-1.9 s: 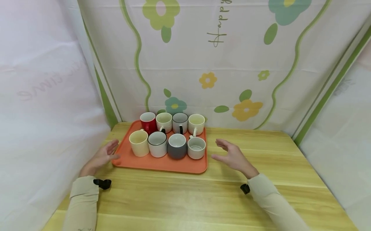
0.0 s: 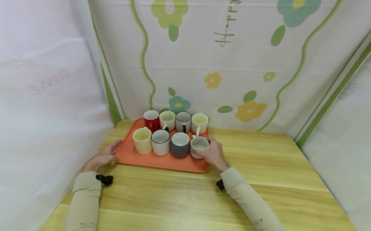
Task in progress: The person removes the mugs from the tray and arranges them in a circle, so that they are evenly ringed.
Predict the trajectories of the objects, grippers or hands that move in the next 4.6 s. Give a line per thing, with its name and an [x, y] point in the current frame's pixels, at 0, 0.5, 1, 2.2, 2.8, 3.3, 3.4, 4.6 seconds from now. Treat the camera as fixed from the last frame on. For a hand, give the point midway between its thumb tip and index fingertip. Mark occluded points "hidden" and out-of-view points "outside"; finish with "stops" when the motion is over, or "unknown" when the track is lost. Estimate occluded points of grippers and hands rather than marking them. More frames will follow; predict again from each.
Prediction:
small off-white mug: [199, 147] [206, 144] [228, 138] stops
right hand: [198, 147] [206, 143] [229, 137] [233, 136] [215, 134] [190, 141] [188, 141] [180, 143]

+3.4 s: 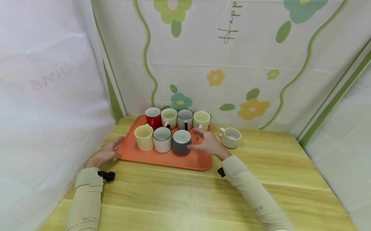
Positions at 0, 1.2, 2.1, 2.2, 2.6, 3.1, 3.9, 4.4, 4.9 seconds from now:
dark gray mug: [181, 142] [183, 144] [227, 160] [236, 161] [254, 156] [253, 146] [251, 135] [247, 133] [245, 132]
right hand: [190, 139] [181, 141] [226, 158] [235, 159] [256, 152] [256, 143] [256, 134] [252, 131] [248, 130]

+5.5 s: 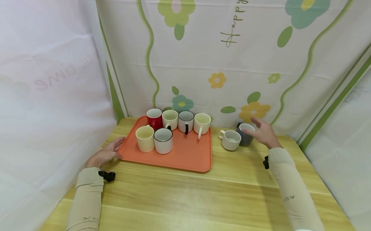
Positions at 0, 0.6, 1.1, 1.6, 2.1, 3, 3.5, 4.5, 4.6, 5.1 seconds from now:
white mug with black rim: [163, 141] [163, 141] [163, 141] [163, 141] [163, 142] [194, 157] [240, 164] [268, 149] [268, 147] [265, 140]
right hand: [249, 123] [212, 129] [178, 135] [164, 137] [161, 139] [194, 153] [243, 159] [273, 146] [273, 144] [272, 137]

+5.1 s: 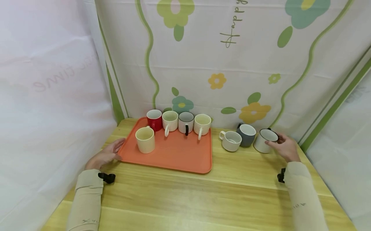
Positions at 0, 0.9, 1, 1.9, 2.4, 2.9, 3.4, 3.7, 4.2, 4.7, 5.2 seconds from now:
pale yellow mug: [146, 140] [146, 140] [146, 140] [146, 140] [146, 140] [145, 140] [149, 147] [160, 152] [202, 163] [265, 164] [286, 159]
right hand: [272, 138] [269, 128] [262, 126] [169, 133] [149, 133] [143, 137] [146, 143] [156, 150] [201, 159] [268, 160] [290, 158]

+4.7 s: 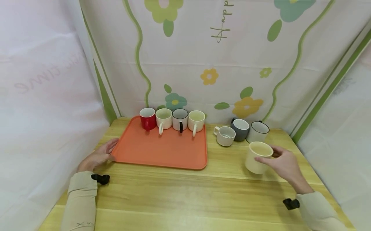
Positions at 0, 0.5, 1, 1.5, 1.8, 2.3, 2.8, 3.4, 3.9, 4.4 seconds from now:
pale yellow mug: [259, 158] [279, 151] [277, 145] [277, 144] stops
right hand: [262, 153] [283, 150] [282, 143] [282, 142] [282, 140] [282, 138] [258, 130] [202, 129] [195, 127] [194, 129]

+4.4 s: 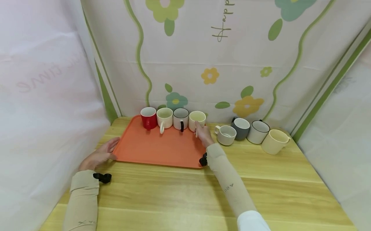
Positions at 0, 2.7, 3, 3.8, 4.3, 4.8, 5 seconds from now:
cream mug with large handle: [197, 121] hidden [282, 158] stops

